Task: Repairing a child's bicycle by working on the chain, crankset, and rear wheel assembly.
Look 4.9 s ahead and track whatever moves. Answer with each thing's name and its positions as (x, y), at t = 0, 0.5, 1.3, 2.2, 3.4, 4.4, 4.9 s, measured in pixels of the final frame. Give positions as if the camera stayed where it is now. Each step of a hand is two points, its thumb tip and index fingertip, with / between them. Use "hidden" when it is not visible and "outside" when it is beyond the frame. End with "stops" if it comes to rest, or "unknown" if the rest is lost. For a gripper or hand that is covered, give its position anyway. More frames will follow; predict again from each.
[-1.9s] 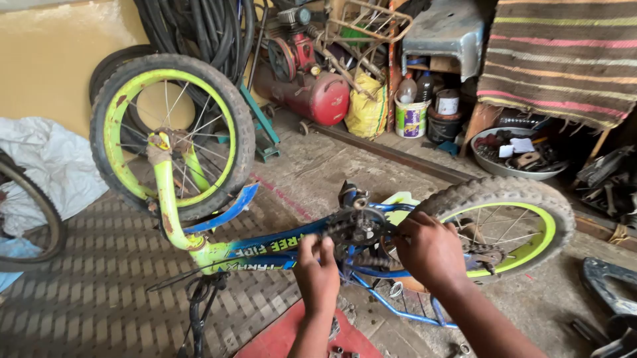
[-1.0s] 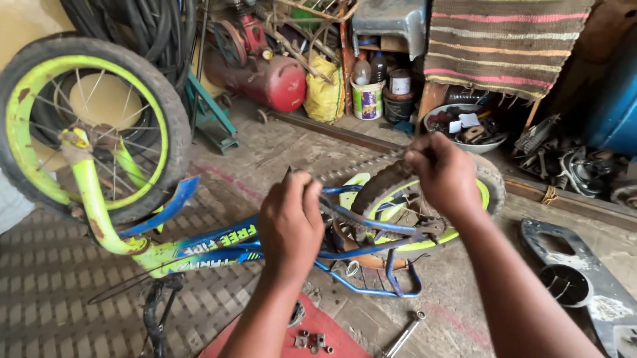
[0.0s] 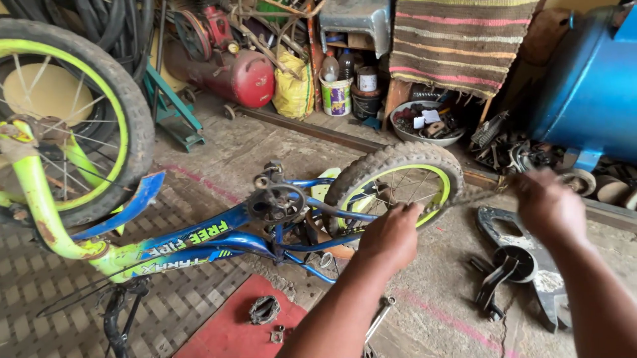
bicycle chain: (468, 199) (414, 248) (309, 323) (331, 314) (342, 315) stops
crankset with chainring: (277, 203) (277, 203) (277, 203) (275, 210) (282, 210) (281, 215) (272, 212)
left hand: (405, 231)/(413, 210) (353, 251)/(363, 238) (279, 280)/(266, 272) (218, 234)/(217, 235) (254, 200)/(256, 190) outside/(329, 333) outside/(327, 329)
right hand: (510, 190)/(510, 186) (459, 238)/(454, 230) (351, 318)/(343, 306) (358, 304)/(359, 295) (600, 320)/(597, 309) outside outside

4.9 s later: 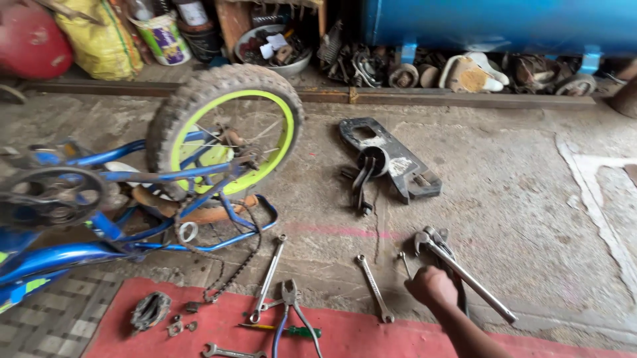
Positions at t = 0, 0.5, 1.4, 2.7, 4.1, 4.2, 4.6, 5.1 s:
crankset with chainring: (52, 196) (51, 202) (55, 197) (35, 197) (36, 196) (31, 197) (29, 201) (35, 195)
small steel wrench: (406, 266) (247, 132) (39, 228) (47, 251) (25, 226) (25, 223) (6, 217) outside
left hand: (180, 327)/(177, 294) outside outside/(4, 246) outside outside outside outside outside
right hand: (404, 276)/(421, 282) (257, 154)/(254, 159) (50, 236)/(61, 221) (64, 229)/(63, 232) (39, 223)/(43, 205) (30, 226)/(38, 208) (36, 225)/(28, 199) (38, 188)/(18, 181)

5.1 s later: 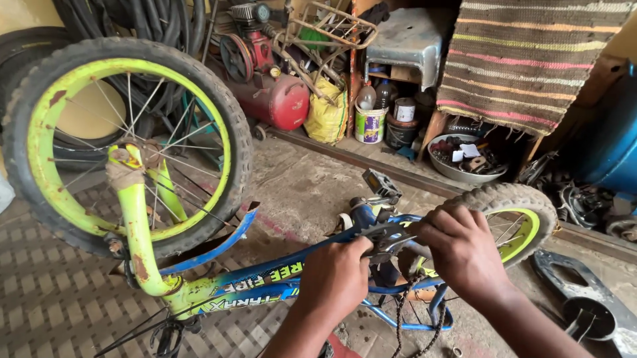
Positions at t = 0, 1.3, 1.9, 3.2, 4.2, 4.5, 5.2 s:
small steel wrench: (403, 240) (395, 260) (418, 259) (441, 284) (441, 283) (423, 264) (414, 242)
left hand: (367, 260)/(367, 249) (371, 257)/(375, 241) (377, 254)/(376, 243) (378, 249)/(379, 232) (373, 251)/(372, 242) (373, 251)/(376, 240) (371, 254)/(370, 238)
right hand: (422, 245)/(411, 234) (408, 276)/(393, 278) (453, 271)/(436, 263) (468, 294)/(454, 287) (468, 293)/(457, 289) (440, 272)/(439, 268) (377, 250)/(392, 248)

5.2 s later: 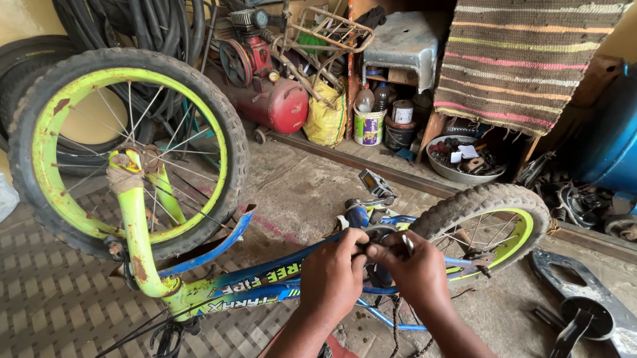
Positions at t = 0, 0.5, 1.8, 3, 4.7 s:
left hand: (363, 256)/(362, 240) (362, 256)/(363, 237) (363, 255)/(364, 238) (362, 253)/(365, 239) (370, 278)/(366, 260)
right hand: (369, 251)/(385, 250) (374, 250)/(384, 251) (375, 246)/(377, 235) (389, 245)/(384, 243) (460, 277)/(456, 276)

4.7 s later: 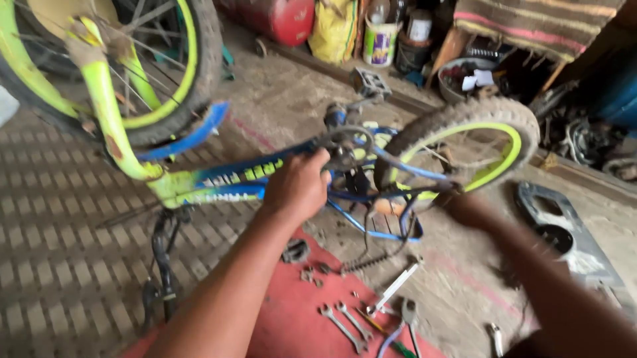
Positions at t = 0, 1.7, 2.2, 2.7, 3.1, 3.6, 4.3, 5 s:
crankset with chainring: (347, 149) hidden (336, 156) (336, 156) (336, 156) (336, 156) (335, 157) (333, 161)
steel claw hammer: hidden outside outside outside outside (435, 150) (391, 180) (382, 180)
right hand: (432, 202)/(430, 201) outside outside outside outside (412, 139)/(419, 120) (376, 179)/(389, 153) (363, 185)/(377, 153)

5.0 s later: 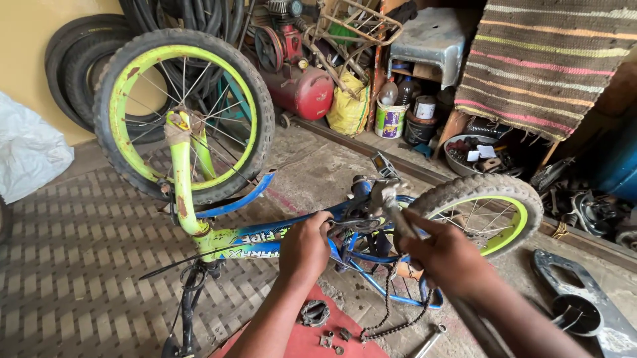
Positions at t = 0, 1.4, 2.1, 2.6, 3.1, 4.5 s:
crankset with chainring: (360, 217) (365, 219) (370, 218) stops
steel claw hammer: (413, 239) (423, 243) (449, 220) (413, 325) hidden outside
right hand: (398, 242)/(408, 213) (410, 240)/(415, 223) (423, 218)/(426, 173) (411, 328)/(417, 333) unknown

